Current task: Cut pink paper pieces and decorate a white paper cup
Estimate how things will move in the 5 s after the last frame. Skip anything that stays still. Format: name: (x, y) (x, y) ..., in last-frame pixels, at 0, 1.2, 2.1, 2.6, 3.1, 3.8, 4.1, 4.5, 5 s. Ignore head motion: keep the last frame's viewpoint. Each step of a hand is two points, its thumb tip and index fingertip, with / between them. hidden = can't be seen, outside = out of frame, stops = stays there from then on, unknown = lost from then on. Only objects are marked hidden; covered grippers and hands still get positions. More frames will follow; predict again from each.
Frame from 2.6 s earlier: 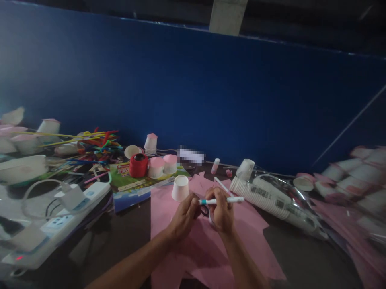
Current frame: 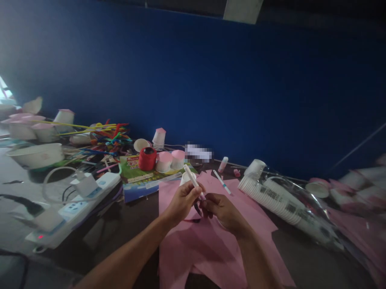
white paper cup: (186, 180) (186, 180) (186, 180) (186, 180) (186, 180) (191, 184) stops
white marker with pink band: (194, 182) (194, 175) (166, 161) (201, 180) (237, 193) (232, 183) (234, 184) (229, 191) (224, 195)
small white cap of the pink marker: hidden hidden (199, 195) (209, 192) (218, 189) hidden hidden hidden hidden
left hand: (203, 186)/(203, 192) (200, 187)/(209, 197) (170, 161)/(174, 168) (201, 184)/(207, 197) (198, 178)/(206, 190) (193, 188)/(191, 178) (190, 179)/(198, 184) (190, 182)/(198, 179) (191, 183)/(196, 179)
right hand: (199, 201)/(202, 212) (200, 195)/(191, 205) (196, 200)/(193, 214) (218, 185)/(217, 183) (245, 179)/(238, 186) (236, 179)/(230, 173) (239, 182)/(233, 179) (217, 185)/(217, 185) (212, 190)/(209, 190)

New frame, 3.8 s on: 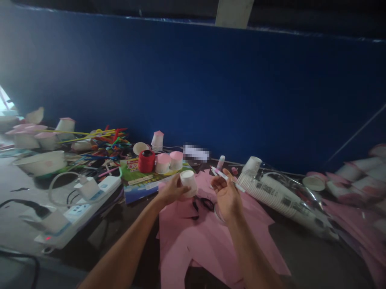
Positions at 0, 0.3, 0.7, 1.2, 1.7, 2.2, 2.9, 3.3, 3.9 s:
white marker with pink band: (227, 180) (228, 181) (224, 188) (219, 191) (218, 193) (216, 194) (219, 191) stops
left hand: (191, 187)/(189, 177) (187, 178)/(195, 183) (188, 182)/(195, 178) stops
right hand: (230, 176)/(225, 171) (232, 178)/(227, 176) (213, 182)/(213, 183) (208, 187)/(206, 188) (207, 188)/(204, 189) (204, 190)/(201, 192) (208, 187)/(206, 187) (207, 189)/(204, 190) (208, 187)/(207, 188)

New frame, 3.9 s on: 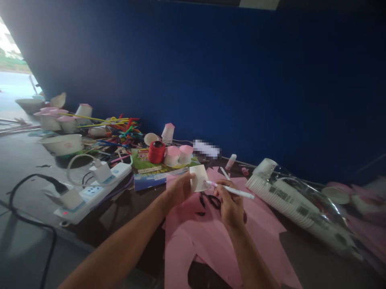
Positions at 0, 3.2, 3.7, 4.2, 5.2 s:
right hand: (219, 184)/(217, 184) (213, 188)/(211, 190) (222, 182)/(220, 181) (218, 184)/(216, 185) unknown

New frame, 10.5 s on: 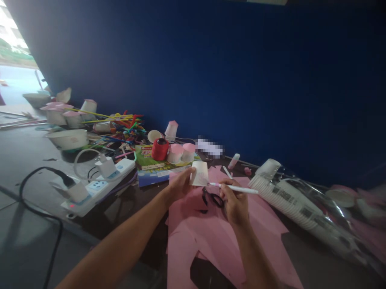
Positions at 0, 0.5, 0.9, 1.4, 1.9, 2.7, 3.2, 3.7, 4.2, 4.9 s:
white marker with pink band: (234, 188) (233, 188) (235, 187) (234, 189) (234, 188) (231, 188) (237, 187) (236, 187) (236, 187) (242, 187)
right hand: (222, 183)/(220, 184) (221, 183)/(219, 182) (223, 182)/(221, 182) (222, 183)/(220, 182) (222, 182)/(221, 182) (219, 183)/(218, 182) (225, 181)/(224, 179) (224, 181)/(222, 181) (224, 181)/(222, 180) (234, 179)/(231, 172)

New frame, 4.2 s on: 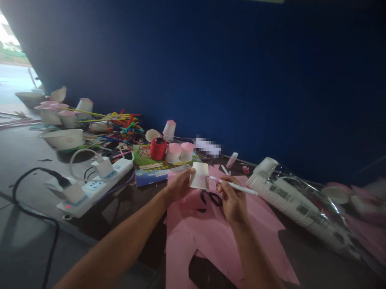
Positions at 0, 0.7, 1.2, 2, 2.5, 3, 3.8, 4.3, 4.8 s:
white marker with pink band: (234, 185) (240, 186) (224, 189) (222, 189) (223, 189) (221, 191) (227, 184) (241, 179) (226, 185)
left hand: (196, 169)/(205, 169) (195, 168)/(204, 169) (191, 165)/(195, 165) (196, 168)/(199, 164) (194, 167)/(200, 167) (196, 168)/(204, 168) (198, 172)/(194, 160) (198, 174)/(195, 163) (201, 179)/(199, 165)
right hand: (222, 180)/(220, 179) (232, 177)/(229, 171) (220, 186)/(222, 172) (216, 185)/(220, 171) (217, 183)/(221, 170) (216, 184)/(218, 171) (223, 182)/(230, 169) (234, 179)/(239, 166) (227, 187)/(222, 173)

